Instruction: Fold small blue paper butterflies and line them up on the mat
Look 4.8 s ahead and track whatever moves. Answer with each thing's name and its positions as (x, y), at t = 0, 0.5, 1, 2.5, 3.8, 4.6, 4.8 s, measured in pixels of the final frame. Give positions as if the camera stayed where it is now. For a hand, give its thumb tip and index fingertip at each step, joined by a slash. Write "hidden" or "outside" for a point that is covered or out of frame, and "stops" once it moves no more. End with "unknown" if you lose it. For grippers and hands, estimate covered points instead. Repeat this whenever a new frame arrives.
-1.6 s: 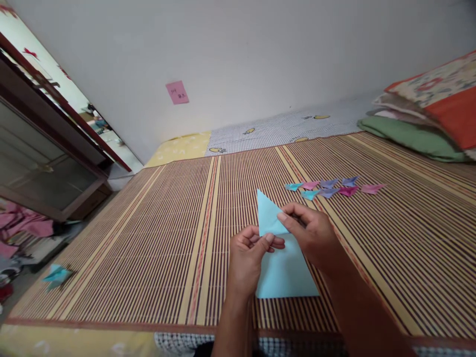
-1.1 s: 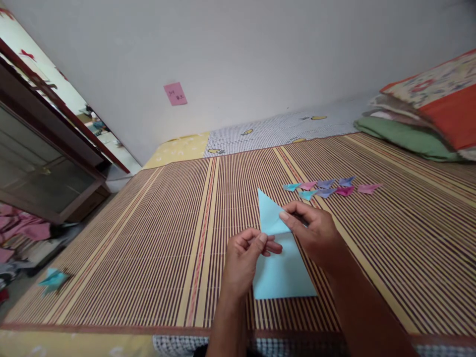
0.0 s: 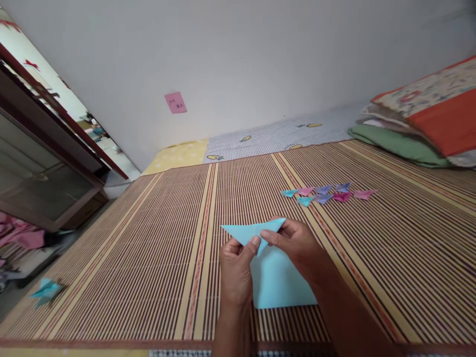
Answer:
folded light blue paper: (254, 233) (255, 232) (254, 233) (253, 233) (259, 225) (250, 225) (250, 223)
left hand: (259, 236)/(257, 232) (258, 236)/(257, 232) (257, 236)/(257, 230) (257, 237)/(256, 233) (269, 239)/(269, 245) (253, 233)/(255, 246) (254, 233)/(256, 245)
right hand: (261, 232)/(262, 232) (269, 224)/(271, 227) (273, 223)/(278, 227) (291, 213)/(287, 220) (270, 222)/(271, 229) (260, 234)/(265, 238) (254, 235)/(261, 241)

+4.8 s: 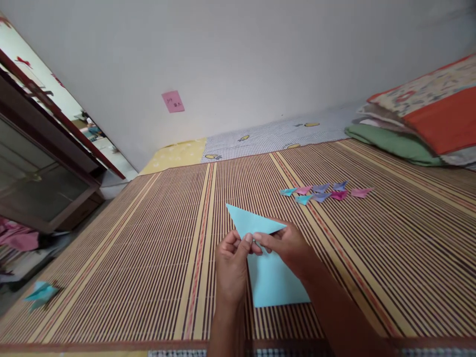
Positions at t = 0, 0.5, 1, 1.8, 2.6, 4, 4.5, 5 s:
folded light blue paper: (249, 222) (247, 223) (260, 228) (260, 228) (250, 224) (261, 229) (259, 230) (263, 228)
left hand: (253, 232)/(255, 244) (247, 233)/(251, 246) (259, 238)/(255, 253) (260, 238)/(258, 250) (258, 233)/(257, 236) (240, 230)/(238, 242) (235, 230)/(233, 232) (235, 233)/(234, 231)
right hand: (254, 234)/(260, 239) (268, 225)/(277, 236) (274, 225)/(270, 219) (267, 230)/(270, 234) (256, 231)/(262, 235) (258, 232)/(255, 234) (255, 232)/(254, 236) (259, 231)/(258, 234)

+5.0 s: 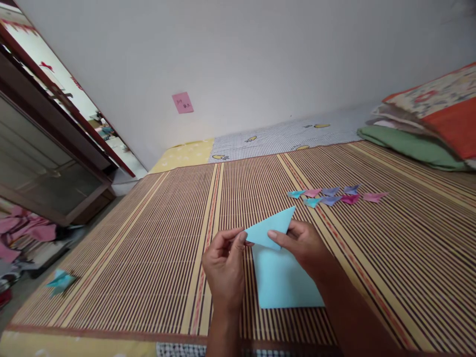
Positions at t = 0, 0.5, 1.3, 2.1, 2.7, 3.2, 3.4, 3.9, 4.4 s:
folded light blue paper: (271, 229) (270, 230) (266, 230) (264, 227) (273, 234) (253, 224) (256, 226) (260, 227) (273, 225)
left hand: (244, 232)/(242, 230) (242, 231)/(237, 235) (255, 234)/(263, 259) (276, 244)/(272, 250) (281, 250)/(280, 255) (260, 232)/(259, 232) (264, 234)/(262, 232) (266, 235)/(265, 233) (281, 245)/(275, 248)

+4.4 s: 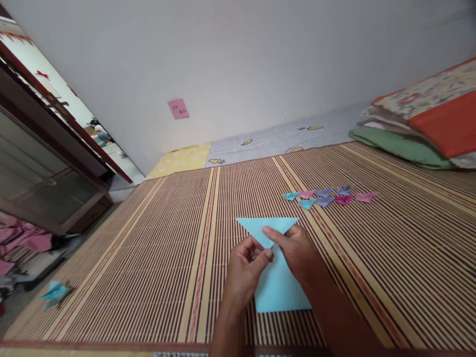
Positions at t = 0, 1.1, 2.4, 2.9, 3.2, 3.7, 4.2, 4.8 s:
folded light blue paper: (267, 229) (266, 244) (262, 249) (259, 248) (258, 247) (260, 251) (266, 255) (268, 257)
left hand: (274, 249)/(269, 252) (265, 239)/(266, 239) (256, 242)/(259, 244) (253, 241)/(255, 243) (253, 240)/(255, 243) (253, 241)/(258, 244) (257, 244)/(263, 247) (258, 245)/(264, 249)
right hand: (263, 228)/(266, 235) (276, 223)/(272, 225) (264, 245)/(262, 237) (265, 251)/(261, 243) (265, 250)/(260, 246) (262, 245)/(259, 243) (264, 235)/(262, 234) (266, 233)/(263, 233)

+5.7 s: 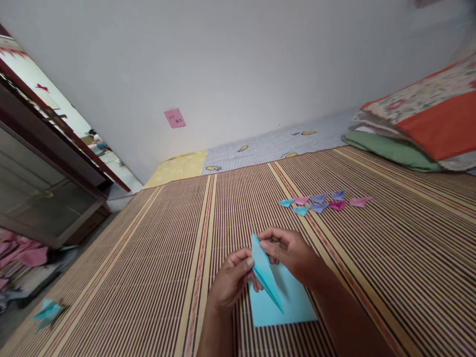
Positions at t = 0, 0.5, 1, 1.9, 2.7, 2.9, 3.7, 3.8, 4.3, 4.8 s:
folded light blue paper: (265, 270) (264, 259) (267, 249) (268, 256) (272, 250) (271, 251) (271, 252) (271, 253) (273, 252) (261, 244)
left hand: (255, 258)/(259, 265) (253, 253)/(257, 259) (267, 261)/(259, 234) (279, 274)/(271, 237) (273, 269)/(262, 232) (277, 268)/(264, 235) (277, 267)/(264, 233) (278, 268)/(262, 231) (273, 263)/(271, 251) (261, 244)/(269, 257)
right hand: (259, 244)/(258, 244) (265, 254)/(262, 257) (265, 248)/(264, 248) (264, 260)/(255, 247) (261, 245)/(257, 239) (261, 246)/(256, 241) (261, 250)/(258, 251) (262, 251)/(260, 254) (272, 263)/(280, 266) (271, 243)/(277, 255)

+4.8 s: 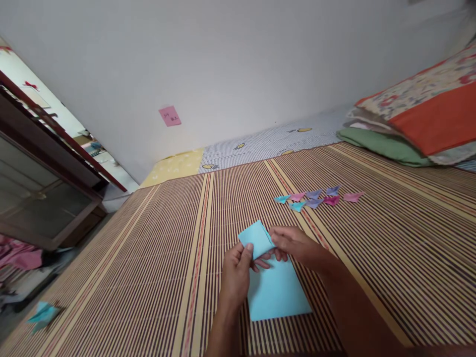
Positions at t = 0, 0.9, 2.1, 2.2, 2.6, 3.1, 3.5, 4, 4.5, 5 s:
folded light blue paper: (257, 240) (254, 238) (251, 241) (250, 242) (243, 241) (245, 242) (247, 244) (249, 247) (256, 247) (261, 249)
left hand: (256, 241)/(264, 253) (251, 242)/(252, 244) (250, 244)/(249, 243) (251, 242)/(249, 242) (243, 239)/(240, 238) (245, 238)/(242, 238) (243, 240)/(244, 247) (239, 238)/(242, 246) (247, 241)/(247, 247) (252, 242)/(252, 253)
right hand: (266, 239)/(272, 251) (259, 247)/(265, 250) (258, 243)/(267, 248) (258, 242)/(267, 248) (254, 256)/(266, 261) (257, 256)/(271, 261) (258, 251)/(270, 258) (258, 247)/(272, 258) (262, 235)/(268, 245) (263, 228)/(267, 241)

